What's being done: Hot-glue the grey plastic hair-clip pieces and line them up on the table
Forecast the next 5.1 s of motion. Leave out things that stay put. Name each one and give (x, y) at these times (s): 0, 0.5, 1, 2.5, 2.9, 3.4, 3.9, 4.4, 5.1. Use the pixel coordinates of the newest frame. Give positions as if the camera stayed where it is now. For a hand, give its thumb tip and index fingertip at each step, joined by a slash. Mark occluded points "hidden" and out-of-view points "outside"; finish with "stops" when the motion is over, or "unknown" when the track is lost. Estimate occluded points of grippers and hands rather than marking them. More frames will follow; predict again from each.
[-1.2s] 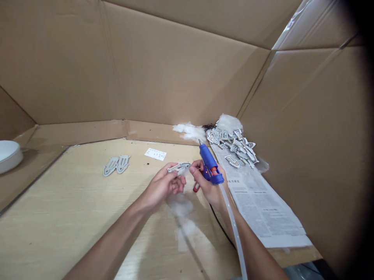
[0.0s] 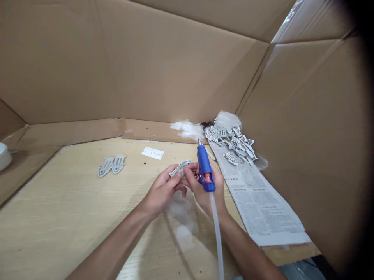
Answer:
blue hot glue gun: (205, 167) (196, 169) (194, 177) (185, 178) (216, 161) (209, 166) (203, 171) (201, 171) (200, 172)
grey plastic hair-clip piece: (180, 168) (175, 172) (160, 161) (162, 160) (164, 161) (167, 170) stops
left hand: (186, 172)/(190, 169) (184, 176)/(179, 178) (167, 159)/(163, 159) (168, 164)/(164, 162) (168, 159)/(165, 164) (172, 163)/(172, 163) (172, 166)/(175, 162) stops
right hand: (185, 169)/(189, 169) (182, 172)/(191, 174) (182, 183)/(182, 183) (178, 179)/(187, 184) (202, 160)/(197, 167) (204, 167)/(197, 181) (198, 170)/(193, 188) (195, 172)/(192, 191) (192, 172)/(190, 190)

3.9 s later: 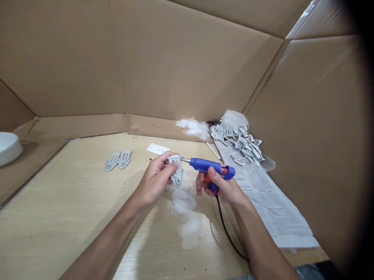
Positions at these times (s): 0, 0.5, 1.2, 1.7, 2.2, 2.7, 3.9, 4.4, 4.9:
blue hot glue gun: (212, 169) (209, 169) (207, 169) (194, 182) (227, 156) (250, 142) (193, 177) (210, 165) (214, 162)
grey plastic hair-clip piece: (176, 169) (177, 169) (178, 168) (174, 165) (139, 158) (135, 159) stops
grey plastic hair-clip piece: hidden hidden hidden hidden hidden hidden (156, 152) (163, 156) (177, 163)
left hand: (179, 162)/(182, 159) (183, 162)/(185, 161) (182, 161)/(183, 159) (178, 161)/(179, 157) (143, 156)/(134, 150) (181, 175)/(175, 173) (170, 158)/(165, 157) (166, 157)/(167, 152) (191, 169)/(177, 157)
right hand: (206, 168)/(200, 186) (203, 170)/(198, 188) (200, 169)/(197, 188) (181, 185)/(196, 189) (218, 149)/(215, 163) (245, 152)/(251, 147) (183, 199)/(185, 184) (191, 179)/(199, 174) (194, 169)/(203, 170)

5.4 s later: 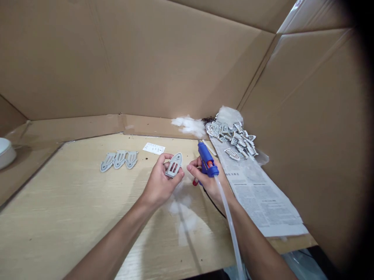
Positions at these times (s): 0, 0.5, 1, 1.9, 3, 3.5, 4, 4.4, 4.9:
blue hot glue gun: (207, 159) (208, 162) (201, 165) (195, 176) (188, 178) (211, 159) (203, 165) stops
grey plastic hair-clip piece: (174, 165) (182, 167) (181, 167) (167, 159) (167, 158) (167, 157) (171, 165) stops
left hand: (187, 169)/(174, 160) (194, 175)/(186, 163) (188, 168)/(183, 164) (176, 161)/(171, 150) (174, 162)/(170, 151) (171, 156)/(167, 153) (176, 160)/(178, 153) (179, 160)/(179, 154) (180, 159)/(180, 156)
right hand: (188, 166)/(198, 166) (187, 166)/(198, 168) (184, 168)/(194, 169) (182, 182)/(179, 177) (177, 178)/(181, 177) (200, 157)/(201, 155) (193, 167)/(192, 167) (192, 168)/(194, 169) (189, 169)/(194, 172)

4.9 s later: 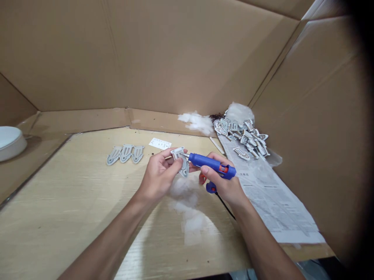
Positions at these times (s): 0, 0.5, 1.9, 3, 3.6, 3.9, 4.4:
blue hot glue gun: (212, 166) (211, 166) (262, 147) (207, 158) (218, 158) (222, 157) (213, 164)
grey plastic hair-clip piece: (181, 161) (182, 161) (139, 148) (144, 153) stops
grey plastic hair-clip piece: (242, 154) (242, 154) (242, 154) (191, 161) stops
left hand: (189, 155)/(188, 152) (190, 155)/(187, 151) (149, 144)/(145, 140) (190, 158)/(186, 163) (194, 160)/(189, 164) (191, 157)/(191, 161) (199, 166)/(186, 151)
right hand: (199, 167)/(202, 169) (197, 166)/(202, 170) (251, 148)/(259, 148) (195, 165)/(204, 156) (199, 161)/(202, 156) (203, 157)/(211, 156) (199, 165)/(208, 160)

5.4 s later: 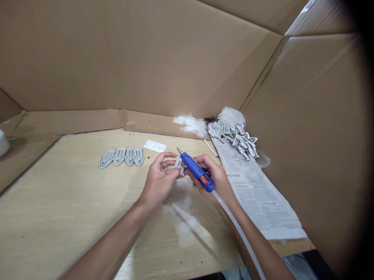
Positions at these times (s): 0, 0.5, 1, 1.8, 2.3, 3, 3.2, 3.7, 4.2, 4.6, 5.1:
blue hot glue gun: (197, 171) (206, 163) (214, 166) (201, 175) (201, 175) (198, 175) (211, 168) (225, 156) (218, 161) (220, 162) (222, 163)
grey plastic hair-clip piece: (179, 165) (183, 161) (179, 159) (176, 157) (176, 157) (173, 155) (173, 156) (172, 153) (175, 155) (184, 158) (185, 164)
left hand: (184, 169)/(178, 156) (189, 166)/(179, 158) (185, 158)/(173, 157) (183, 157)/(171, 157) (184, 159)/(172, 158) (182, 161)/(171, 161) (181, 157)/(169, 156) (176, 155)/(167, 152) (177, 156)/(172, 150) (186, 165)/(181, 151) (185, 160)/(182, 149)
right hand: (190, 179)/(191, 168) (190, 165)/(197, 160) (194, 172)/(195, 161) (201, 184)/(192, 178) (200, 182)/(192, 178) (194, 181)/(188, 175) (201, 169)/(200, 160) (228, 150)/(210, 155) (213, 154)/(203, 157) (214, 157)/(206, 156) (215, 160)/(204, 161)

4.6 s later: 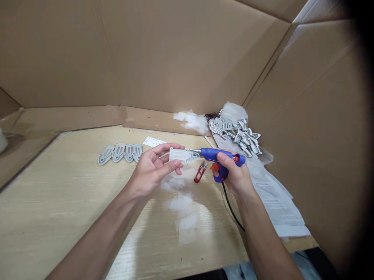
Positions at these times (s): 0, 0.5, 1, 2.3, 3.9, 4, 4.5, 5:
blue hot glue gun: (221, 158) (223, 160) (220, 164) (219, 164) hidden (243, 146) (245, 137) (203, 149)
grey plastic hair-clip piece: (183, 155) (185, 161) (186, 170) (186, 169) (151, 150) stops
grey plastic hair-clip piece: hidden hidden hidden hidden hidden hidden (256, 136) (183, 165)
left hand: (185, 161)/(181, 147) (184, 156)/(182, 145) (184, 160)/(193, 153) (186, 159)/(189, 152) (175, 170)/(168, 168) (174, 175)/(169, 172) (178, 157)/(172, 156) (191, 164)/(185, 169)
right hand: (215, 153)/(207, 152) (216, 156)/(204, 157) (213, 162)/(206, 169) (210, 161)/(203, 166) unknown

